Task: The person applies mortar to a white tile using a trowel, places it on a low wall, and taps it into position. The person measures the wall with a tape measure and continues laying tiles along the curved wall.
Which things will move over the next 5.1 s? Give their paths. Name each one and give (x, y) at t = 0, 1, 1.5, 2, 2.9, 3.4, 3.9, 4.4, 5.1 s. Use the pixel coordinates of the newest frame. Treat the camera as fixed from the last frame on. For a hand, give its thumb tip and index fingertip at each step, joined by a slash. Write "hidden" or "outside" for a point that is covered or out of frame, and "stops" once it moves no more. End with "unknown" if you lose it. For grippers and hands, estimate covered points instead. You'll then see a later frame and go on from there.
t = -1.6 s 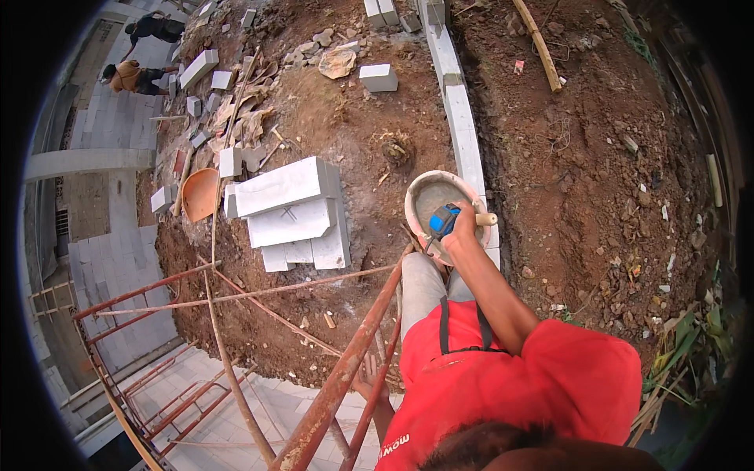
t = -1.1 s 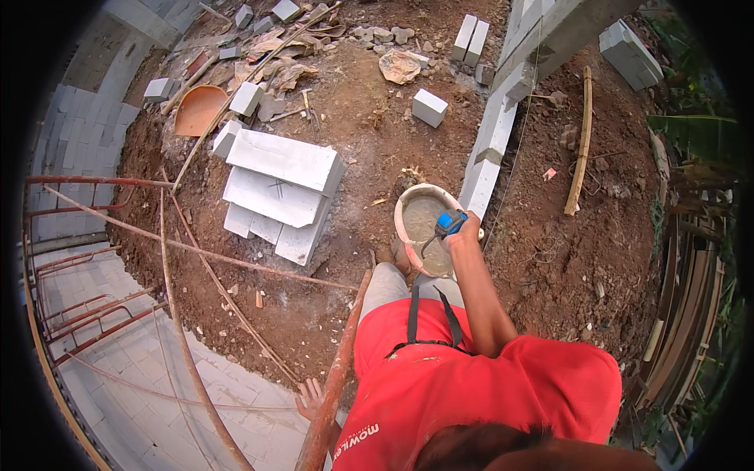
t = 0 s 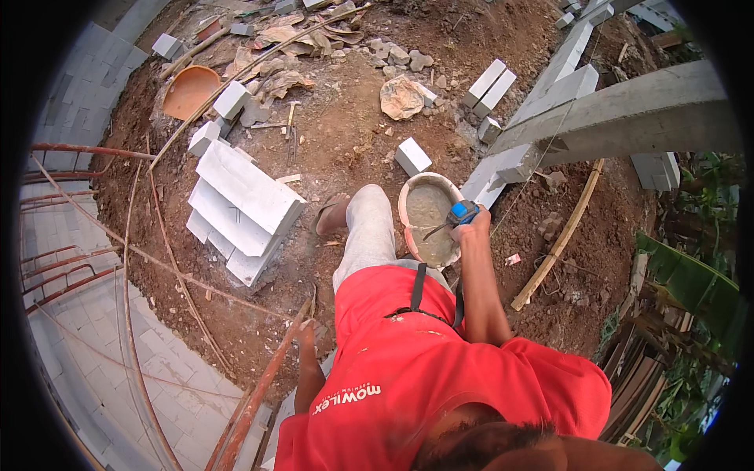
pink mortar bucket: (431, 218) (473, 131) (462, 140) (458, 148) stops
blue tape measure: (463, 213) (491, 138) (472, 143) (458, 150) (474, 216) (481, 202) stops
wooden-handled trowel: hidden hidden hidden (471, 160) (464, 155) (466, 156) (462, 157) (459, 160) (522, 169)
white cut block: (412, 157) (412, 157) (412, 157) (412, 157) (412, 157) (411, 156) (408, 157) (407, 152) (395, 135)
left hand: (311, 319)/(311, 319) (348, 158)/(349, 160) (348, 221)/(347, 224) (393, 163)/(392, 166) (425, 139)/(420, 137) (412, 154)/(387, 142) (416, 153)/(381, 150) (408, 152)/(381, 140) (394, 131)/(372, 125)
right hand: (474, 204)/(464, 197) (498, 143)/(494, 138) (479, 148)/(476, 142) (466, 149)/(463, 152) (483, 212)/(483, 221) (467, 163)/(478, 170) (458, 165)/(456, 171) (453, 168)/(451, 172) (509, 172)/(512, 182)

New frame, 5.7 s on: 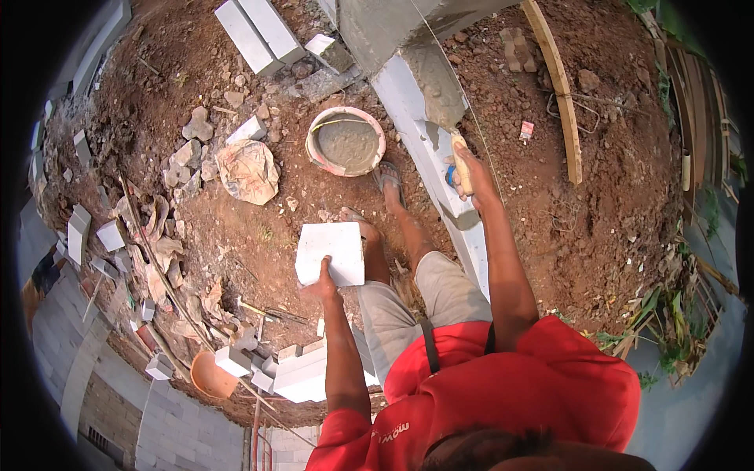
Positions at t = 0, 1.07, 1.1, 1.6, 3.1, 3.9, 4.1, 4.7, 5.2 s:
wooden-handled trowel: (455, 133) (425, 190) (423, 191) (396, 200) (379, 169) (425, 187) (399, 171) (387, 154) (398, 201)
white cut block: (330, 253) (304, 233) (302, 236) (304, 229) (323, 237) (300, 196) (303, 199) (307, 207) (306, 198)
left hand: (327, 257)/(303, 265) (323, 249)/(273, 234) (318, 249)/(276, 237) (295, 261)/(309, 245) (315, 264)/(327, 255) (295, 228)/(310, 216) (295, 230)/(312, 220) (300, 236)/(318, 225) (302, 222)/(317, 213)
right hand: (460, 145)/(448, 162) (434, 221)/(426, 207) (431, 222)/(421, 207) (404, 234)/(395, 216) (383, 181)/(382, 181) (424, 207)/(424, 191) (403, 178)/(409, 178) (378, 146)/(390, 167) (384, 189)/(402, 213)

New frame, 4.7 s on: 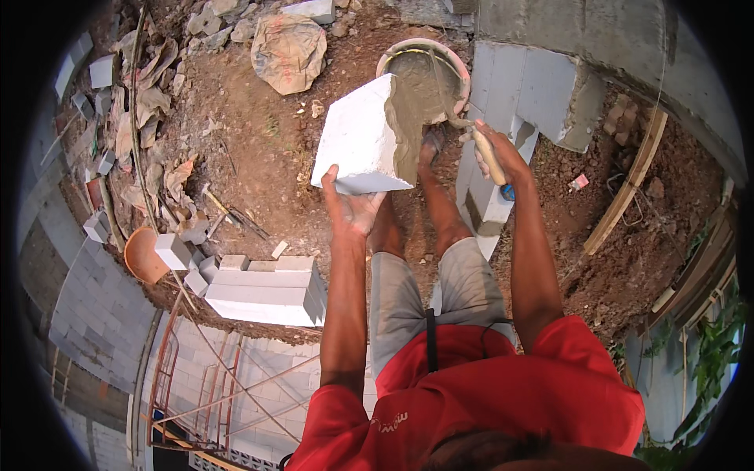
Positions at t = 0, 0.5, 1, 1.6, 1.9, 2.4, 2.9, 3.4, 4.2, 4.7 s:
wooden-handled trowel: (469, 127) (462, 187) (470, 205) (424, 109) stops
white cut block: (363, 135) (367, 125) (361, 131) (382, 226) (431, 278) (604, 328) (647, 211) (616, 135) stops
left hand: (333, 164)/(352, 157) (343, 147)/(358, 142) (329, 157)/(345, 149) (324, 248)/(340, 221) (332, 262)/(363, 234) (547, 216)/(544, 242) (349, 212)/(351, 214) (364, 231)/(364, 233) (557, 165)/(545, 165) (586, 155)/(555, 156)
right hand: (477, 119)/(468, 144) (471, 175)/(464, 205) (474, 211)/(475, 221) (460, 208)/(457, 150) (505, 301)/(527, 270) (610, 409)/(688, 371) (654, 220)/(680, 218) (618, 123)/(655, 141) (623, 113)/(650, 129) (633, 118)/(651, 129)

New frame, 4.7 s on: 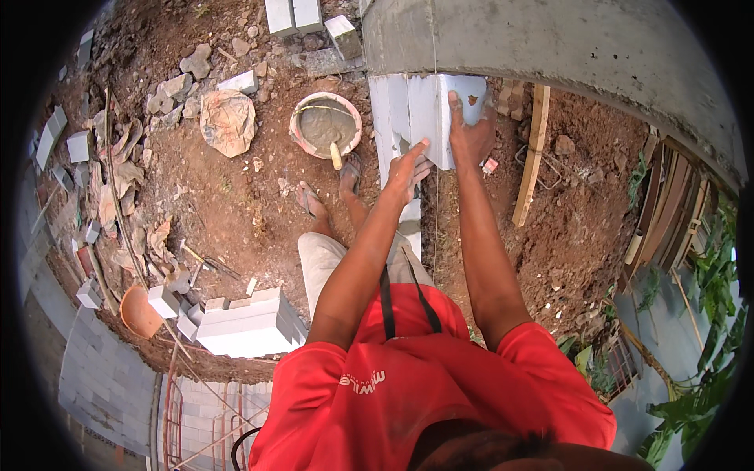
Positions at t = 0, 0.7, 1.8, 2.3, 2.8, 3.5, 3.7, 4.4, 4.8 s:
left hand: (426, 141)/(420, 151) (422, 144)/(421, 148) (423, 138)/(415, 144) (418, 109)/(401, 108) (400, 133)/(397, 140) (408, 135)/(416, 135) (408, 133)/(415, 134) (418, 133)/(424, 134) (421, 87)/(414, 90)
right hand: (448, 97)/(484, 95) (443, 97)/(485, 92) (469, 97)/(484, 99) (477, 118)/(492, 112) (446, 111)/(470, 105) (446, 111)/(472, 100) (446, 110)/(473, 99) (436, 107)/(471, 97) (435, 105)/(470, 97)

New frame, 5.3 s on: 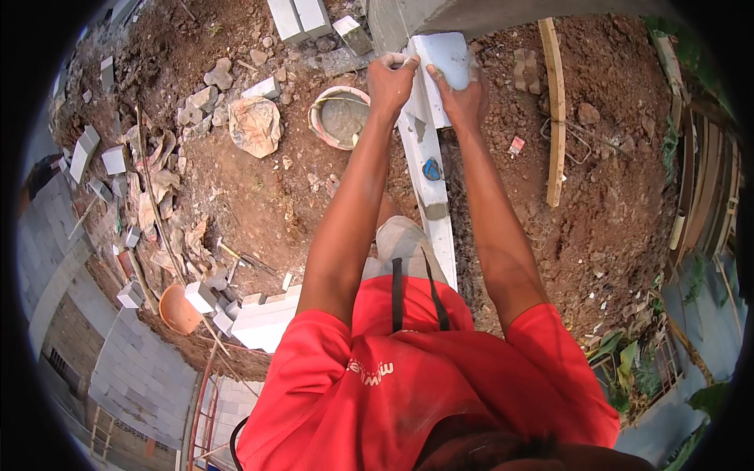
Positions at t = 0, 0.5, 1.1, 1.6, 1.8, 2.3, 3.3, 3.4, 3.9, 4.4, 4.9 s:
white cut block: (441, 74) (436, 76) (435, 72) (437, 74) (435, 72) (432, 75) (425, 74) (425, 76) (424, 82) (425, 79) (427, 76)
left hand: (418, 62)/(412, 66) (443, 181)/(435, 186) (421, 84)/(402, 85) (427, 57)/(424, 73) (416, 56)/(407, 59) (472, 105)/(476, 78) (467, 90)/(457, 59) (464, 87)/(454, 56) (463, 73)/(454, 52) (475, 66)/(465, 49) (468, 66)/(459, 47)
right hand: (428, 72)/(466, 61) (428, 72)/(467, 55) (426, 71)/(465, 63) (429, 70)/(463, 64) (453, 75)/(479, 73) (429, 177)/(420, 185) (446, 194)/(437, 192) (448, 187)/(441, 183) (440, 154)/(433, 149) (460, 134)/(450, 130) (455, 135)/(447, 135)

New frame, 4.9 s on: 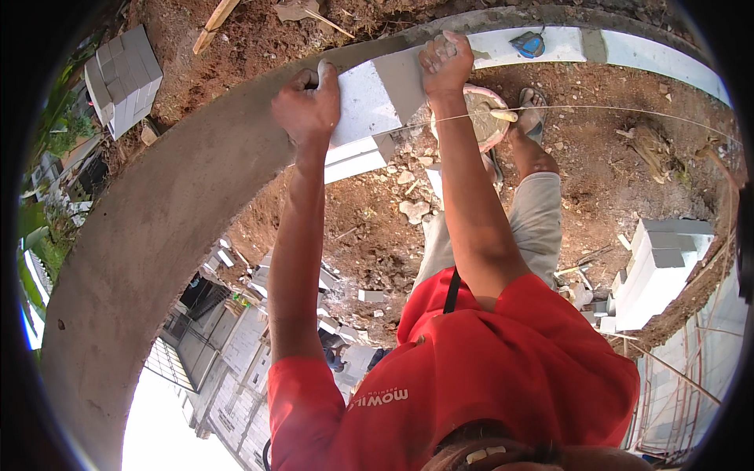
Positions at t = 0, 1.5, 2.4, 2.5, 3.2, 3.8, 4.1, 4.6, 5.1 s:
white cut block: (365, 100) (365, 103) (355, 109) (350, 113) (374, 71) (389, 58) (385, 62) (379, 73) (358, 80)
left hand: (329, 65)/(315, 76) (375, 56)/(351, 66) (372, 66)/(332, 58) (369, 68)/(329, 58) (395, 93)/(432, 75) (395, 83)/(422, 58) (394, 86)/(420, 62) (384, 96)/(404, 69) (337, 129)/(352, 111)
right hand: (454, 33)/(456, 45) (470, 37)/(469, 45) (546, 125)/(539, 124) (547, 126)/(541, 125) (334, 90)/(333, 36) (348, 88)/(347, 27) (349, 94)/(341, 34) (347, 98)/(347, 42) (392, 68)/(382, 15)

